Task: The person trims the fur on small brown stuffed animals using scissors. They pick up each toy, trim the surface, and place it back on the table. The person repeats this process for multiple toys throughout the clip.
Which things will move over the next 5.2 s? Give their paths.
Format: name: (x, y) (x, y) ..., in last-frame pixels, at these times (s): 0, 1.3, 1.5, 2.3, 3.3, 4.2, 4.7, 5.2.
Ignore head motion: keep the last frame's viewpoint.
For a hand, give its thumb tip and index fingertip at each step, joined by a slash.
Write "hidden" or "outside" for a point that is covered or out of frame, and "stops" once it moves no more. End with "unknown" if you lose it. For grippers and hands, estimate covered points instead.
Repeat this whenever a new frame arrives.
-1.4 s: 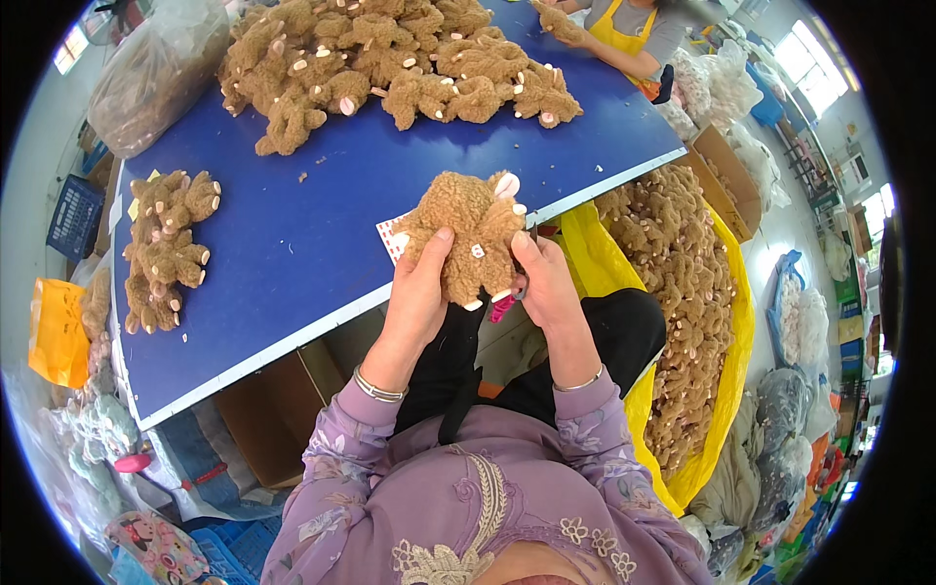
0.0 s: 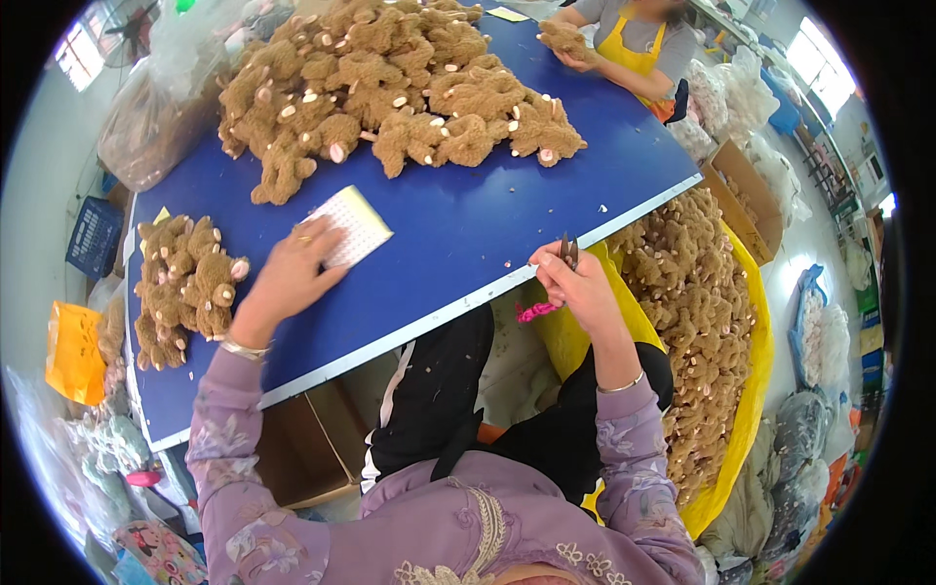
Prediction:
brown plush toy: (405, 140) (537, 189) (534, 187) (527, 236) (524, 216) (536, 232) stops
thread snips with pink cord: (567, 256) (589, 216) (584, 212) (576, 213) (548, 242) (587, 214) (590, 216) (587, 222)
white sticker sheet: (348, 228) (311, 239) stops
left hand: (341, 269)/(337, 236) (489, 195)/(492, 177) (472, 172)/(485, 173) (535, 260)/(539, 236) (512, 205)/(519, 215) (536, 244)/(536, 220) (529, 259)/(533, 227) (530, 261)/(535, 230)
right hand: (542, 255)/(534, 263) (556, 217)/(553, 209) (553, 212)/(549, 202) (548, 212)/(544, 208) (527, 235)/(532, 221) (557, 208)/(549, 203) (564, 205)/(558, 213) (562, 207)/(564, 222)

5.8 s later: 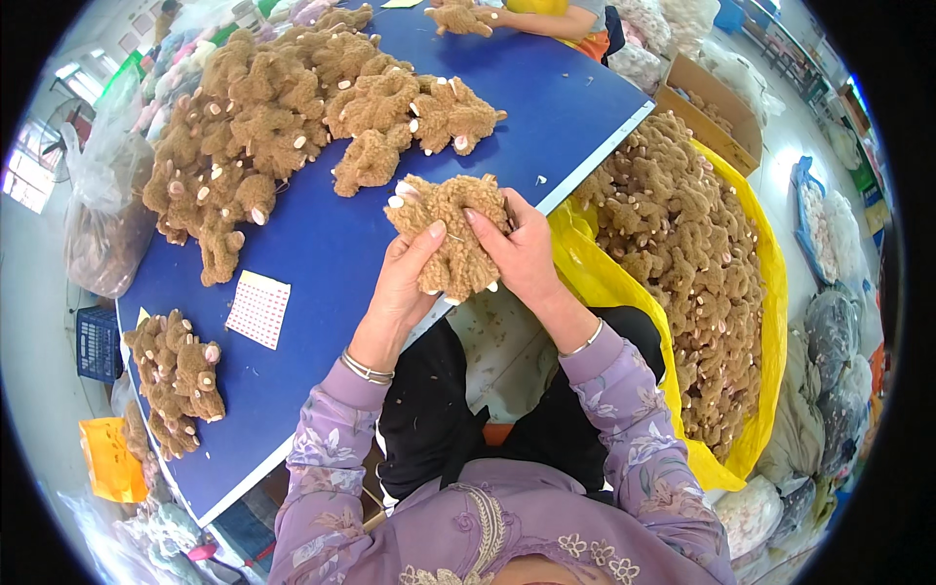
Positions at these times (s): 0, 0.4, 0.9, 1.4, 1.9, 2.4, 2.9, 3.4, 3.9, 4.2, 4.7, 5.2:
brown plush toy: (452, 231) (435, 220) (439, 215) (439, 216) (451, 220) (437, 210) (450, 201) (389, 185) (397, 184) (389, 192) (390, 190) (402, 139)
thread snips with pink cord: (509, 216) (493, 220) (474, 224) (472, 224) (531, 201) (519, 210) (531, 191) (500, 202) (478, 211) (470, 216) (492, 223) (509, 193)
left hand: (436, 224)/(453, 210) (432, 213)/(444, 212) (442, 225)/(448, 217) (441, 227)/(448, 215) (435, 229)/(448, 215) (423, 211)/(428, 201) (407, 199)/(418, 207) (404, 198)/(409, 193) (411, 199)/(412, 189) (410, 202)/(410, 191) (408, 200)/(412, 191) (451, 169)/(455, 152)
right hand: (471, 213)/(476, 211) (496, 201)/(500, 208) (472, 228)/(492, 235) (471, 233)/(490, 234) (516, 186)/(509, 209) (482, 222)/(496, 214) (501, 198)/(499, 191) (469, 204)/(467, 211) (443, 225)/(449, 231) (442, 232)/(457, 222) (457, 221)/(471, 207) (483, 191)/(478, 193)

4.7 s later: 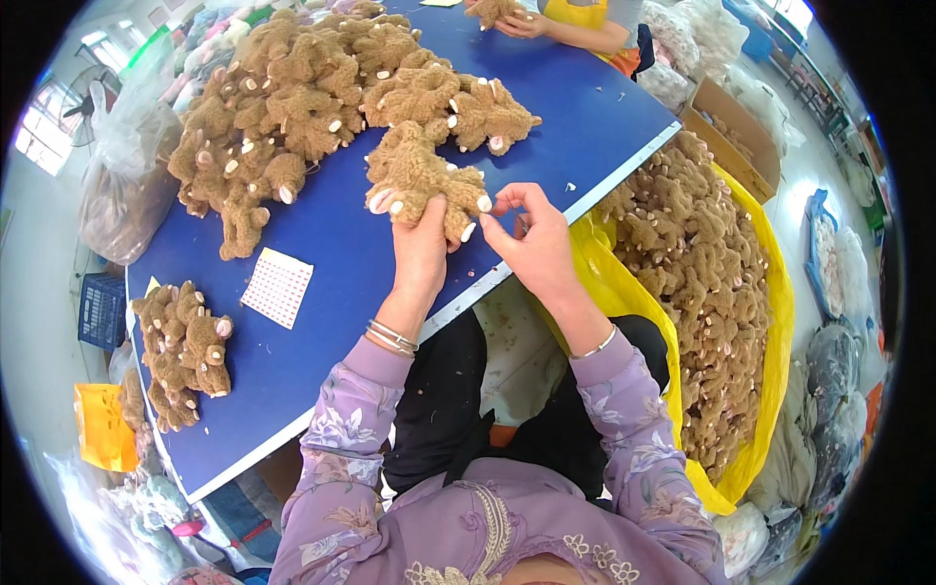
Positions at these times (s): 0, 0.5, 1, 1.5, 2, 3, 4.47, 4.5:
brown plush toy: (424, 181) (443, 133) hidden hidden hidden hidden hidden hidden
brown plush toy: hidden hidden (422, 154) (495, 203) (530, 198) (509, 244) (457, 217) (457, 216)
thread snips with pink cord: (522, 224) (540, 196) (542, 194) (545, 196) (590, 178) (583, 178) (508, 232) (508, 231)
left hand: (441, 193)/(445, 186) (489, 167)/(493, 151) (417, 175)/(396, 147) (475, 231)/(459, 203) (419, 204)/(428, 218) (489, 259)/(501, 245) (463, 208)/(465, 203) (462, 208)/(464, 204)
right hand: (489, 218)/(503, 207) (515, 192)/(510, 193) (523, 186)/(507, 194) (511, 194)/(511, 180) (558, 172)/(552, 168) (555, 169)/(551, 166) (491, 228)/(499, 224) (490, 229)/(497, 225)

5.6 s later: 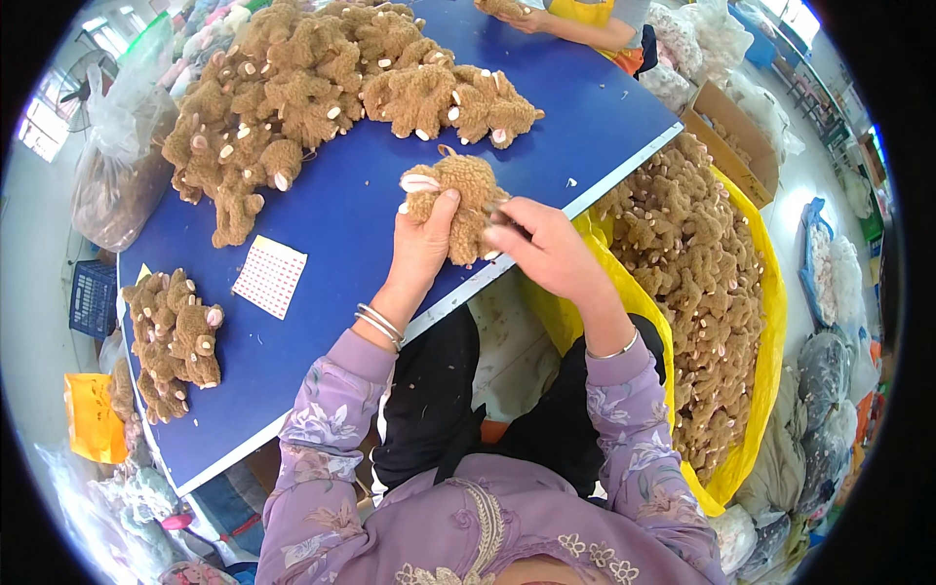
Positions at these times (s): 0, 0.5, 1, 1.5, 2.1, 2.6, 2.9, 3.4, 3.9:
brown plush toy: (456, 203) (460, 214) (465, 218) (484, 237) (500, 232) (496, 229) (494, 235) (486, 242) (481, 240)
thread snips with pink cord: (507, 224) (500, 229) (492, 229) (526, 198) (539, 184) (539, 182) (535, 185) (532, 191) (527, 193)
left hand: (451, 189)/(455, 186) (455, 198)/(458, 189) (461, 202)/(466, 198) (491, 233)/(493, 211) (484, 260)/(498, 234) (478, 261)/(497, 236) (478, 264)/(496, 236) (473, 263)/(490, 228) (485, 252)/(490, 214)
right hand: (498, 225)/(506, 223) (495, 238)/(513, 234) (489, 239)/(504, 237) (496, 199)/(503, 202) (511, 186)/(512, 196) (511, 185)/(512, 198) (506, 189)/(508, 201) (502, 194)/(505, 207) (499, 194)/(506, 203)

